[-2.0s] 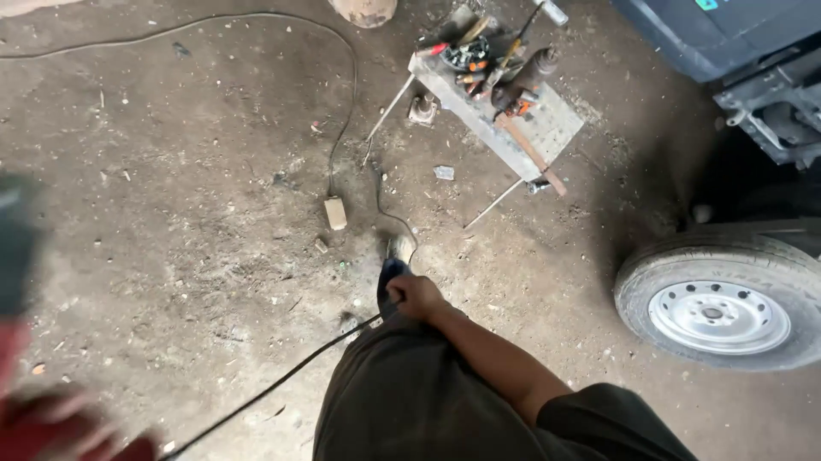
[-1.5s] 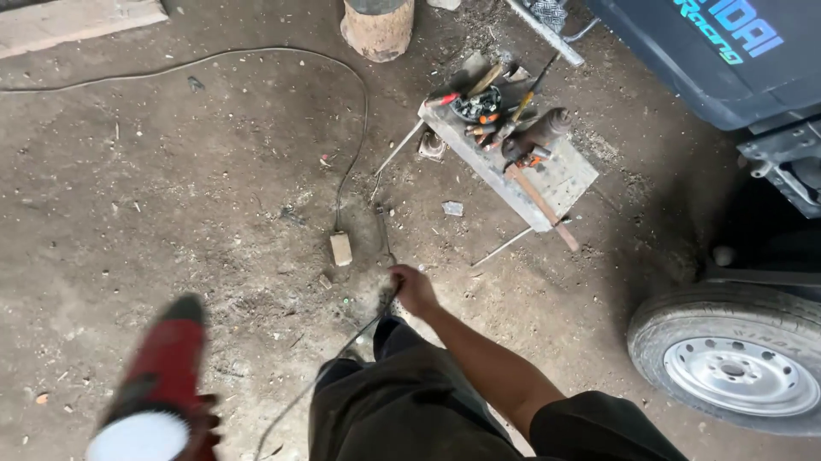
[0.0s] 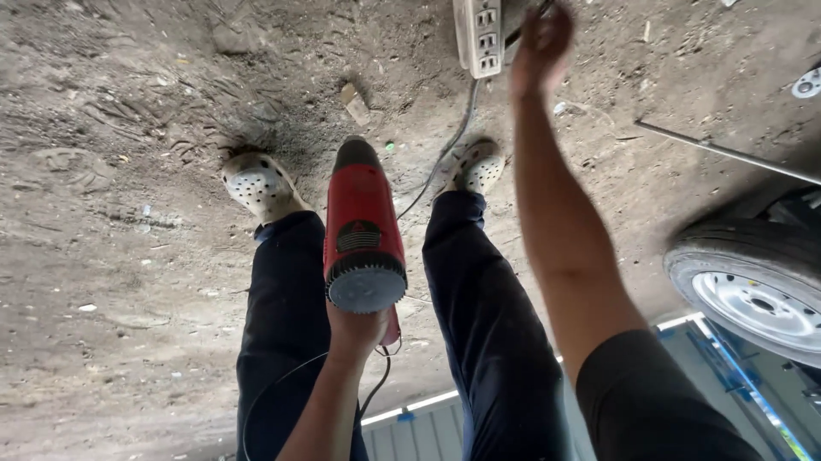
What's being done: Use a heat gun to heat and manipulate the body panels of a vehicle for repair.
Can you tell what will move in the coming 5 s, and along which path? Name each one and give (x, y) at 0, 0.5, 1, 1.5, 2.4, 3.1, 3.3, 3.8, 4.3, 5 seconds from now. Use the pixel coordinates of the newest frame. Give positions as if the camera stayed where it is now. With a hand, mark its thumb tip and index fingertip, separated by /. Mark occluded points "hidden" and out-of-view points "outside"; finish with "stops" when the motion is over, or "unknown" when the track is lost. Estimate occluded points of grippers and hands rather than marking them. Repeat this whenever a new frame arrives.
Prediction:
red heat gun with power cord: (362, 224) (373, 223) (382, 231) (344, 256) hidden hidden hidden hidden hidden hidden
left hand: (388, 287)/(370, 267) (398, 288)/(391, 274) (406, 291)/(392, 272) (373, 290)/(370, 270) unknown
right hand: (520, 15)/(542, 2) (526, 28)/(515, 32) (471, 19)/(474, 31) (418, 121)/(468, 59) unknown

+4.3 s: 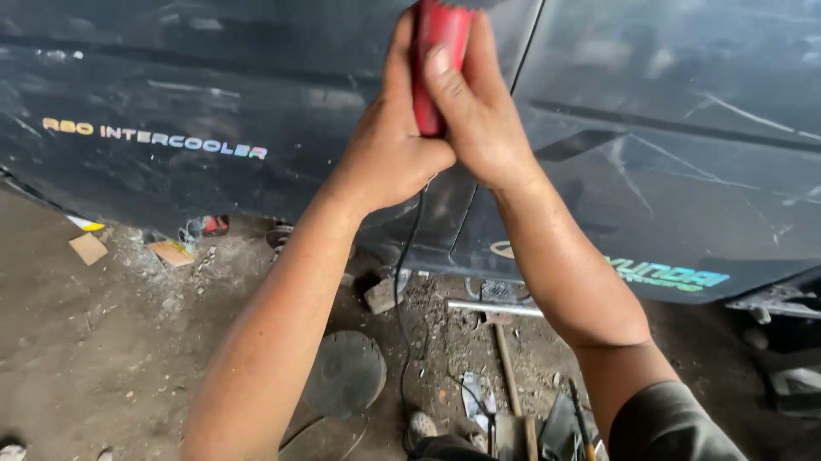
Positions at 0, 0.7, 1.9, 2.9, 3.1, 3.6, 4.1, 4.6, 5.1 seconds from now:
red heat gun with power cord: (440, 58) outside (512, 15) (539, 158) (593, 158) (627, 138) (632, 115) (594, 130) (633, 108)
left hand: (460, 142)/(413, 7) (529, 152)/(490, 41) (235, 253)/(248, 220) (250, 201)/(265, 175) (283, 166)/(298, 142) (371, 59)/(381, 41) (414, 33)/outside (407, 6)/outside (407, 1)/outside
right hand: (459, 36)/outside (538, 73)/(526, 61) (469, 88)/(487, 65) (492, 201)/(551, 179) (505, 227)/(548, 214) (553, 181)/(587, 160) (565, 161)/(581, 138) (543, 168)/(573, 157) (556, 144)/(584, 144)

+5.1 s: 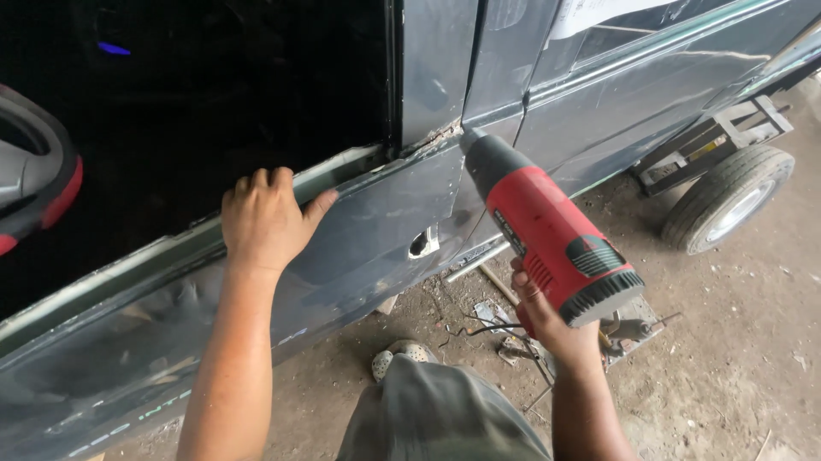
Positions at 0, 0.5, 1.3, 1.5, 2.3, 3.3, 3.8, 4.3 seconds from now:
red heat gun with power cord: (545, 230) (515, 260) (527, 234) (544, 228) (511, 241) (547, 227) (510, 239) (516, 230)
left hand: (328, 191)/(283, 182) (338, 194)/(286, 185) (266, 196)/(237, 209) (250, 196)/(237, 212) (249, 197)/(236, 216) (251, 200)/(241, 214) (245, 204)/(239, 220) (240, 207)/(236, 225)
right hand: (518, 276)/(527, 257) (499, 299)/(512, 283) (523, 296)/(514, 271) (524, 293)/(522, 272) (502, 303)/(495, 282) (525, 297)/(519, 278) (504, 300)/(501, 279) (502, 293)/(498, 272)

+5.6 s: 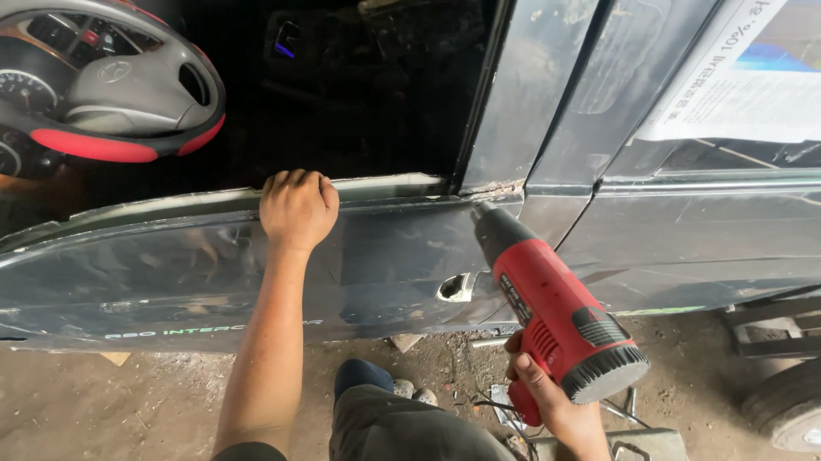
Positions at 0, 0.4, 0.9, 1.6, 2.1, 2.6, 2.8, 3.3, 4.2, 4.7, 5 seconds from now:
red heat gun with power cord: (549, 301) (565, 304) (541, 306) (569, 295) (552, 300) (564, 296) (549, 301) (558, 295) (555, 312) (570, 311) (564, 311)
left hand: (325, 180)/(319, 188) (322, 186)/(316, 193) (320, 180)/(315, 186) (322, 179)/(316, 187) (320, 179)/(315, 186) (322, 180)/(317, 186) (325, 182)/(320, 186) (321, 185)/(316, 194) (321, 187)/(317, 192) (311, 188)/(310, 194) (311, 189)/(309, 195)
right hand: (520, 356)/(523, 344) (530, 360)/(535, 345) (515, 364)/(518, 345) (530, 347)/(537, 334) (513, 361)/(516, 344) (531, 349)/(537, 336) (520, 357)/(524, 342) (521, 349)/(528, 335) (522, 360)/(534, 340) stops

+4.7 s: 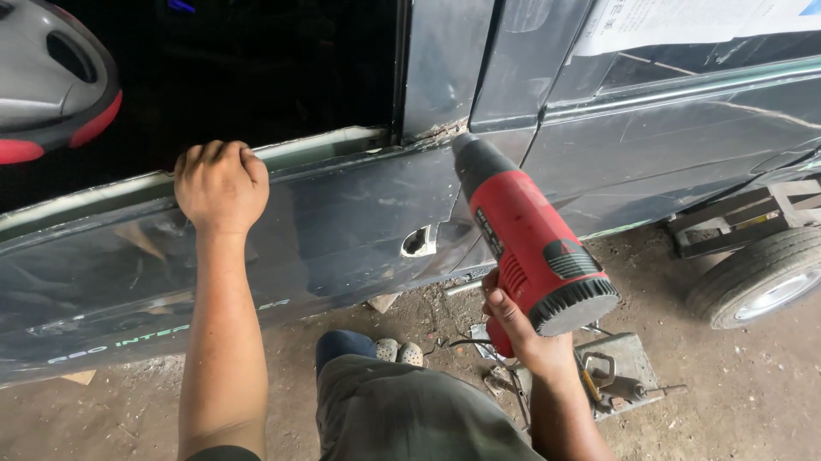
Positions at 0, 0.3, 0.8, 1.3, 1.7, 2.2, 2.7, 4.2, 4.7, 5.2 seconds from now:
red heat gun with power cord: (523, 237) (517, 238) (514, 243) (507, 237) (469, 250) (505, 237) (515, 234) (491, 235) (505, 237) (500, 233)
left hand: (242, 154)/(242, 162) (242, 156)/(242, 163) (182, 168)/(179, 175) (172, 180)/(178, 173) (173, 178)/(182, 169) (171, 178)/(179, 168) (173, 179)/(181, 169) (190, 164)/(186, 158) (191, 171)/(188, 165) (179, 173)/(179, 168)
right hand: (490, 297)/(498, 273) (487, 296)/(497, 271) (481, 302)/(489, 275) (476, 297)/(483, 280) (450, 309)/(457, 286) (474, 297)/(482, 276) (480, 294)/(488, 275) (464, 293)/(470, 276) (475, 295)/(481, 283) (470, 294)/(479, 277)

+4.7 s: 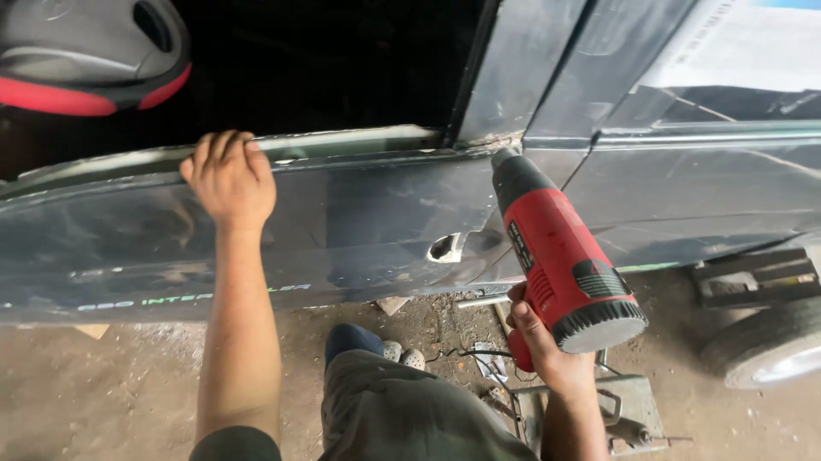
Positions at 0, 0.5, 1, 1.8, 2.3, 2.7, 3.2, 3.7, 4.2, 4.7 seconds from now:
red heat gun with power cord: (555, 252) (552, 248) (565, 248) (539, 254) (578, 246) (535, 247) (551, 246) (550, 253) (544, 258) (569, 255)
left hand: (255, 144)/(253, 137) (244, 144)/(244, 139) (251, 142)/(249, 136) (243, 145)/(245, 139) stops
right hand: (518, 305)/(523, 294) (514, 304)/(522, 288) (520, 303)/(526, 290) (504, 311)/(511, 291) (529, 299)/(537, 287) (502, 303)/(508, 285) (512, 302)/(520, 284) (513, 306)/(520, 289) (508, 315)/(516, 290) (527, 306)/(535, 292)

